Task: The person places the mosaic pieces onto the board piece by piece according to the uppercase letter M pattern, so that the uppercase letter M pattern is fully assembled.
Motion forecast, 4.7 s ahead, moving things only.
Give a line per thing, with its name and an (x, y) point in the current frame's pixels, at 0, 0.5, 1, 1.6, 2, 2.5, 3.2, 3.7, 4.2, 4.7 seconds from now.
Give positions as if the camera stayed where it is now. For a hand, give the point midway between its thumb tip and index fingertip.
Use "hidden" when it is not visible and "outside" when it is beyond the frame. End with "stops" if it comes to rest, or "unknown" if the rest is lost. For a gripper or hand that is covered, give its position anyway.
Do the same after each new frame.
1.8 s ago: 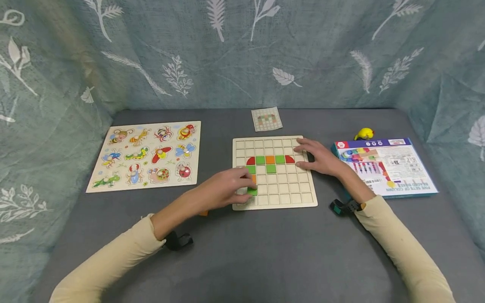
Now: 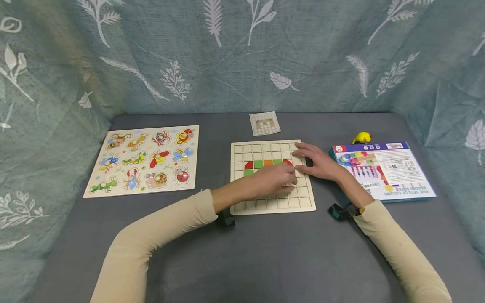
orange square mosaic tile: (201, 217) (201, 217) (201, 217) (201, 215) (201, 215) (202, 213) (210, 199) (218, 190) (258, 181) (287, 181)
left hand: (281, 186) (270, 192) (203, 202) (195, 211) (196, 211) (198, 213) (202, 202) (212, 192) (250, 184) (277, 183)

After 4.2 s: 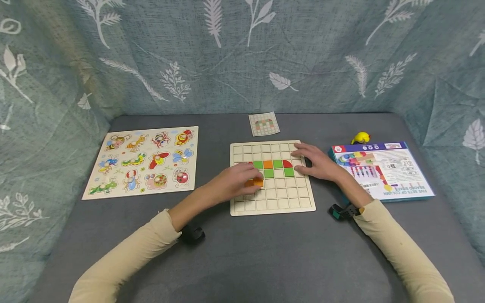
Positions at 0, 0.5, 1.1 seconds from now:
orange square mosaic tile: (258, 182) (287, 181) (291, 182)
left hand: (250, 184) (277, 183) (283, 185)

